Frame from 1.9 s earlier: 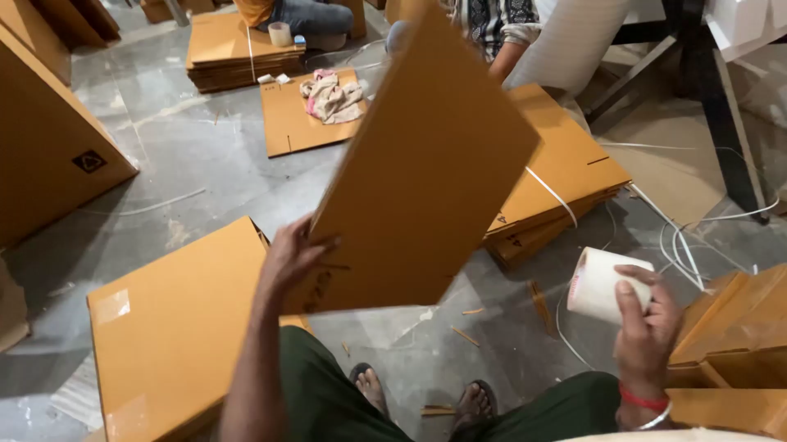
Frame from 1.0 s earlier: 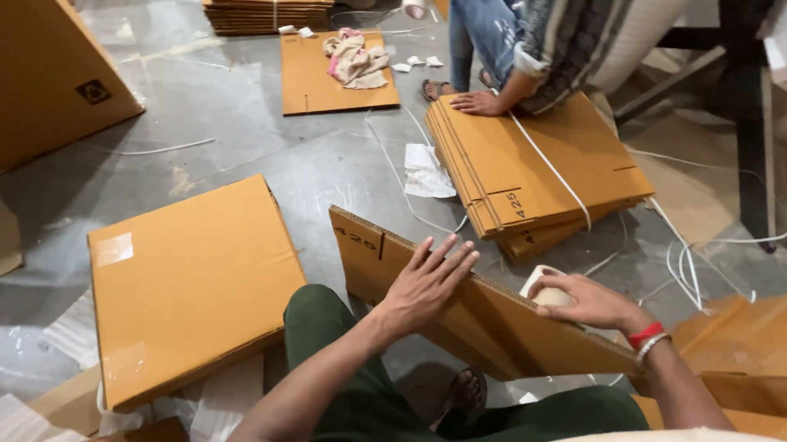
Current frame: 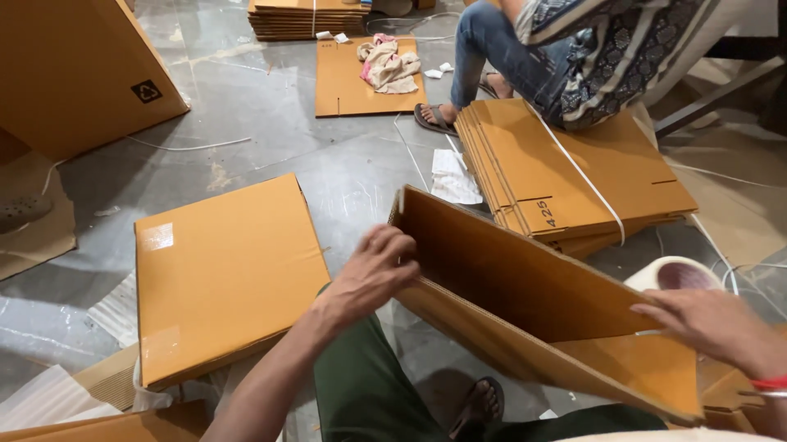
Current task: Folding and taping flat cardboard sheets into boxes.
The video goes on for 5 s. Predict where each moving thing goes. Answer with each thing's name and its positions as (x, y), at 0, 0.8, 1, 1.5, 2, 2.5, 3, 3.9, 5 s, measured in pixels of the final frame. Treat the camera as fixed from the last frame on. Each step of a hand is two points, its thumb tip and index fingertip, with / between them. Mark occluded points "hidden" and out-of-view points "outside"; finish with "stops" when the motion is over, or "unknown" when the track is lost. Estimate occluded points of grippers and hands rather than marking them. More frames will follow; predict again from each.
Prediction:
orange-brown cardboard box: (535, 307) (522, 300) (523, 296) (523, 300) (518, 302) (518, 317) (522, 319) (499, 282) (490, 284)
roll of clear packing tape: (674, 282) (653, 275) (654, 276) (644, 329) (644, 325) (646, 339) (672, 365) (647, 226) (626, 310)
left hand: (405, 282)/(411, 271) (419, 254)/(417, 269) (445, 248)/(435, 249) (445, 288)/(428, 231) (450, 315)/(427, 297) (459, 292)/(447, 279) (455, 282)/(490, 279) (465, 316)/(474, 252) (493, 344)/(489, 329)
right hand: (643, 318)/(640, 299) (622, 305)/(624, 297) (619, 301)/(623, 294) (614, 334)/(634, 321) (574, 325)/(589, 316) (638, 344)/(646, 328) (674, 367)/(684, 356) (573, 264)/(603, 231) (558, 330)/(584, 303)

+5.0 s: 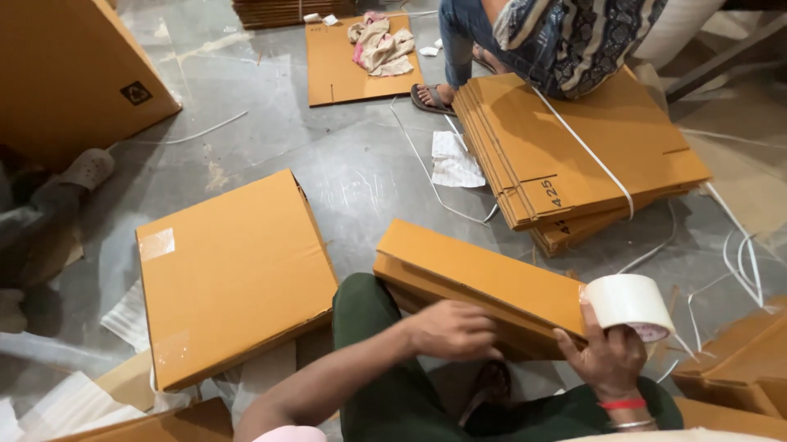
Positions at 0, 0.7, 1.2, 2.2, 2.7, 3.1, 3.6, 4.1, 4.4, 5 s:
roll of clear packing tape: (628, 307) outside (548, 197) (590, 227) (636, 315) (635, 311) (627, 281) (613, 385) (614, 370) (600, 362)
left hand: (491, 347)/(486, 331) (522, 335)/(539, 256) (515, 320)/(535, 253) (518, 309)/(524, 249) (551, 312)/(537, 252) (617, 245)/(621, 255) (619, 245)/(613, 253) (603, 237)/(591, 236) (596, 253)/(576, 237) (589, 261)/(566, 234)
right hand: (557, 329)/(584, 300) outside (575, 216)/(583, 176) (634, 234)/(627, 210) (678, 312)/(659, 302) (676, 304)/(658, 291) (631, 299)/(703, 270) (613, 382)/(638, 356) (619, 359)/(646, 339) (608, 357)/(632, 336)

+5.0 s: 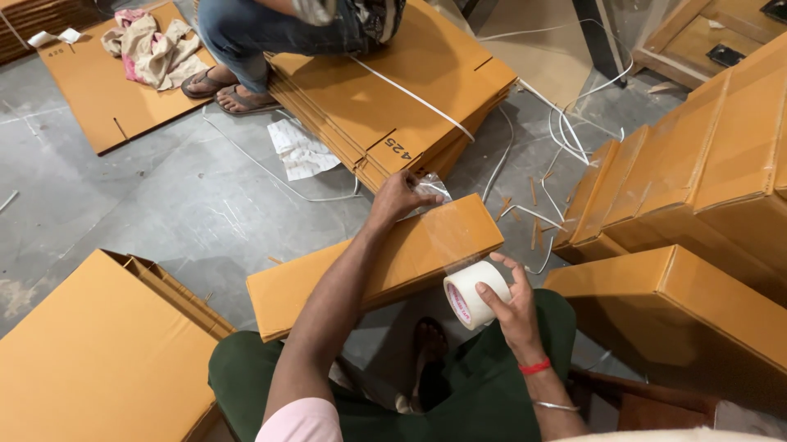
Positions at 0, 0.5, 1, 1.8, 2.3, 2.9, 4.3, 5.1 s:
roll of clear packing tape: (477, 293) (471, 291) (467, 293) (457, 295) (454, 308) (465, 313) (437, 277) (452, 279)
left hand: (439, 203)/(413, 186) (440, 205)/(419, 211) (452, 200)/(449, 219) (484, 266)/(481, 252) (472, 274)/(464, 273) (465, 276)/(459, 271) (464, 196)/(437, 197) (455, 199)/(443, 211)
right hand: (480, 287)/(492, 256) (478, 285)/(486, 255) (464, 274)/(482, 270) (469, 273)/(466, 263) (465, 283)/(459, 281) (473, 304)/(469, 299) (442, 279)/(453, 258) (466, 281)/(469, 269)

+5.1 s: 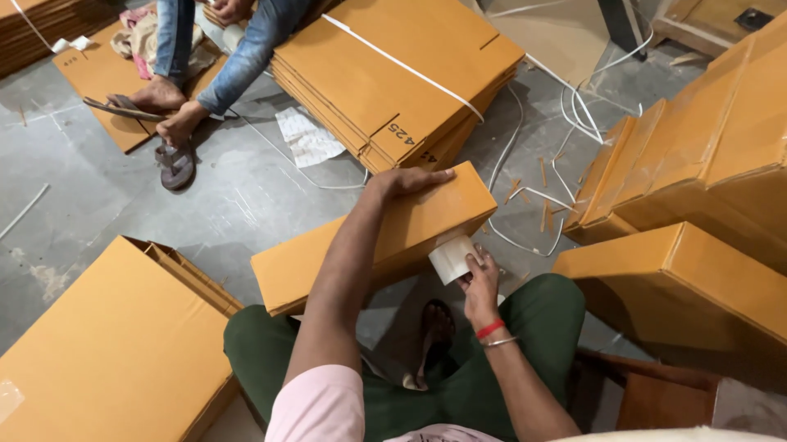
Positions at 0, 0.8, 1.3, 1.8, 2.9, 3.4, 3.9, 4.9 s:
orange-brown cardboard box: (379, 241) (380, 244) (374, 244) (379, 214) (407, 198) (407, 198) (407, 198) (416, 189)
roll of clear packing tape: (455, 259) (457, 275) (465, 258) (455, 271) (407, 277) (401, 274) stops
left hand: (454, 177)/(445, 191) (452, 172)/(446, 188) (460, 267)/(464, 218) (341, 276)/(316, 211) (337, 182)/(325, 188) (344, 199)/(328, 198) (347, 207)/(344, 202) (395, 223)/(362, 188)
right hand: (469, 260)/(473, 248) (464, 266)/(465, 255) (483, 248)/(487, 240) (468, 261)/(468, 250) (409, 278)/(410, 235) (402, 274)/(405, 235) (410, 265)/(418, 250) (400, 259)/(400, 262)

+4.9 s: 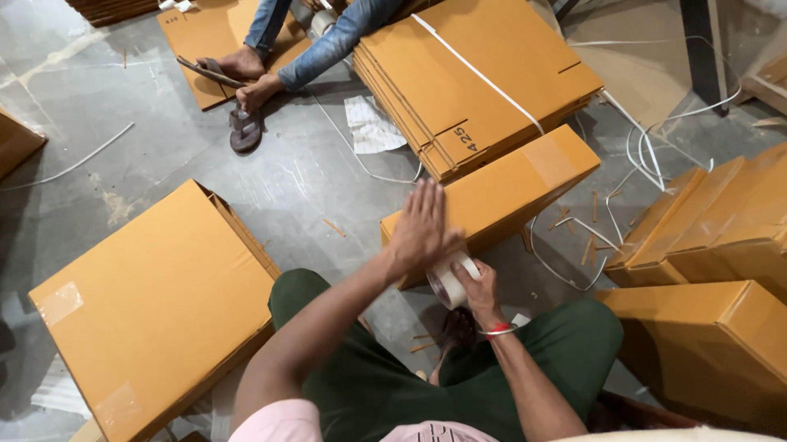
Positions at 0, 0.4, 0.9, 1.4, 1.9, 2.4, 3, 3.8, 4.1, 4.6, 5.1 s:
orange-brown cardboard box: (488, 200) (485, 195) (485, 195) (485, 195) (485, 195) (487, 188) (486, 190) (500, 185) (437, 169) (144, 214) (121, 287)
roll of clear packing tape: (453, 279) (448, 287) (455, 298) (469, 313) (467, 274) (440, 271) (451, 270) (430, 314) (433, 327) (433, 316) (434, 315)
left hand: (462, 228)/(436, 188) (480, 259)/(475, 240) (474, 266)/(464, 265) (466, 261)/(460, 262) (442, 189)/(434, 180) (442, 189)/(428, 203) (425, 192)/(436, 208) (471, 250)/(463, 184) (385, 249)/(358, 179) (27, 352)/(5, 326) (18, 419)/(14, 398)
right hand: (454, 265)/(452, 268) (453, 266)/(455, 265) (462, 274)/(459, 272) (464, 304)/(463, 298) (478, 276)/(481, 258) (450, 270)/(454, 261) (464, 271)/(468, 256) (428, 309)/(429, 298) (427, 325)/(419, 308) (430, 316)/(422, 297) (432, 314)/(425, 296)

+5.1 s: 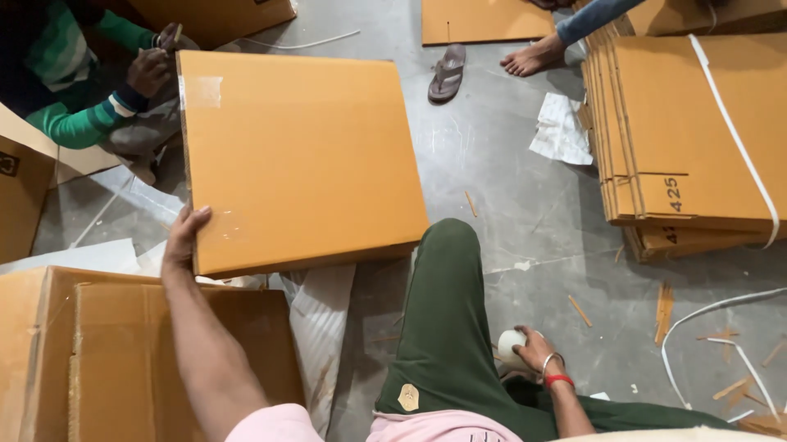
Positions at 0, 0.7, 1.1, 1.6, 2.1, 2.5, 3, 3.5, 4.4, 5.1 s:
orange-brown cardboard box: (301, 160) (289, 180) stops
roll of clear packing tape: (515, 349) (503, 331) (560, 323) (562, 317) (573, 298) (589, 307) (556, 323) (514, 292) (516, 317) (513, 315)
flat cardboard sheet marked 425: (719, 126) (719, 126) (719, 126) (719, 126) (719, 126) (719, 126) (719, 126) (719, 126) (719, 126) (660, 152)
left hand: (208, 211)/(208, 194) (395, 193)/(390, 181) (578, 320)/(573, 298) (578, 299)/(567, 290) (583, 279)/(571, 273) (577, 290)/(561, 272) (601, 353)/(618, 345) (567, 322)/(579, 298) (561, 343)/(571, 324) (562, 346)/(575, 325)
right hand: (515, 347)/(517, 326) (504, 335)/(506, 315) (586, 315)/(575, 300) (571, 310)/(586, 295) (576, 305)/(611, 290) (572, 321)/(635, 315) (599, 356)/(567, 317) (626, 247)/(627, 244) (654, 208)/(647, 209) (591, 288)/(584, 290)

